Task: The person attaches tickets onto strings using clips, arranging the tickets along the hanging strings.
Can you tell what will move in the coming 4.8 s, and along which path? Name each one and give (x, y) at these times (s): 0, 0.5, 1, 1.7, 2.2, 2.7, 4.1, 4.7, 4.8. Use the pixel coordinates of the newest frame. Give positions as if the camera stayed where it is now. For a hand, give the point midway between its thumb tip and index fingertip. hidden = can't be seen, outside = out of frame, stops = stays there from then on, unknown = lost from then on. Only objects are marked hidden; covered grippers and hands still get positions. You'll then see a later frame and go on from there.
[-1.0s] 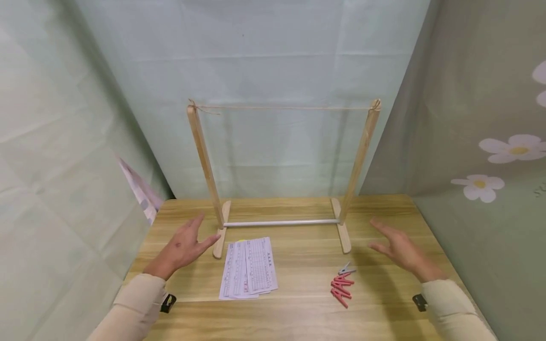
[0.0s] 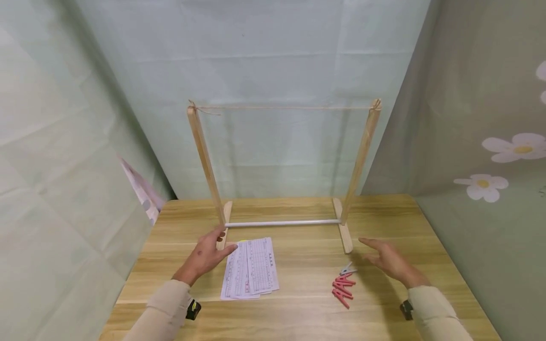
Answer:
gray clip: (347, 271) (347, 271) (347, 271) (347, 271) (347, 271) (347, 269) (348, 263) (348, 259) (347, 257)
left hand: (222, 236) (228, 244) (232, 249) (237, 253) stops
right hand: (354, 249) (350, 255) (350, 259) (344, 264) (342, 268) (342, 267) (344, 260) (342, 256) (342, 254)

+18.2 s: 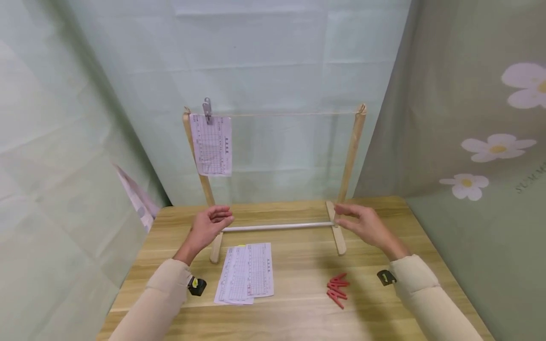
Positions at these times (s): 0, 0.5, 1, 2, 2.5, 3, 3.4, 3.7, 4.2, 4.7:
red clip: (340, 280) (340, 280) (340, 280) (340, 280) (340, 280) (340, 280) (340, 280) (340, 280) (338, 275) (338, 263)
left hand: (221, 214) (225, 228) (226, 236) (232, 248) (235, 249) (236, 250) (237, 248) (239, 249) (239, 247) (240, 241)
right hand: (327, 215) (329, 229) (331, 244) (338, 268) (335, 275) (334, 279) (337, 280) (337, 280) (336, 275) (335, 260)

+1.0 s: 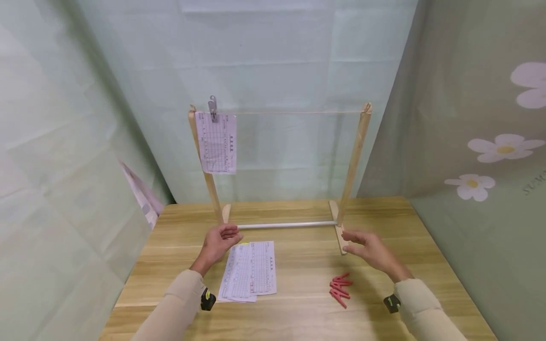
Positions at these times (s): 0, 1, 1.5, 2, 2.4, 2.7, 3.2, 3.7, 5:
printed paper ticket: (263, 267) (263, 267) (263, 267) (263, 267) (263, 267) (262, 267) (263, 266) (265, 260) (261, 227)
red clip: (342, 279) (342, 279) (342, 279) (342, 279) (342, 279) (342, 279) (340, 274) (341, 262) (338, 244)
left hand: (230, 233) (235, 246) (238, 247) (239, 247) (240, 246) (242, 247) (243, 245) (243, 238) (238, 211)
right hand: (334, 243) (341, 268) (338, 274) (337, 278) (340, 280) (340, 279) (338, 274) (338, 260) (331, 240)

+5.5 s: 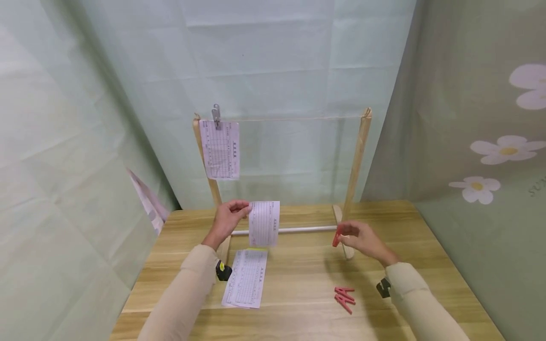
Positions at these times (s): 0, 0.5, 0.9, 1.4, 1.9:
printed paper ticket: (264, 224) (264, 217) (264, 207) (261, 198) (261, 187)
red clip: (337, 238) (334, 228) (331, 215) (325, 194) (316, 178)
left hand: (241, 208) (240, 201) (239, 190) (236, 178) (235, 165)
right hand: (330, 235) (326, 225) (322, 211) (316, 192) (308, 175)

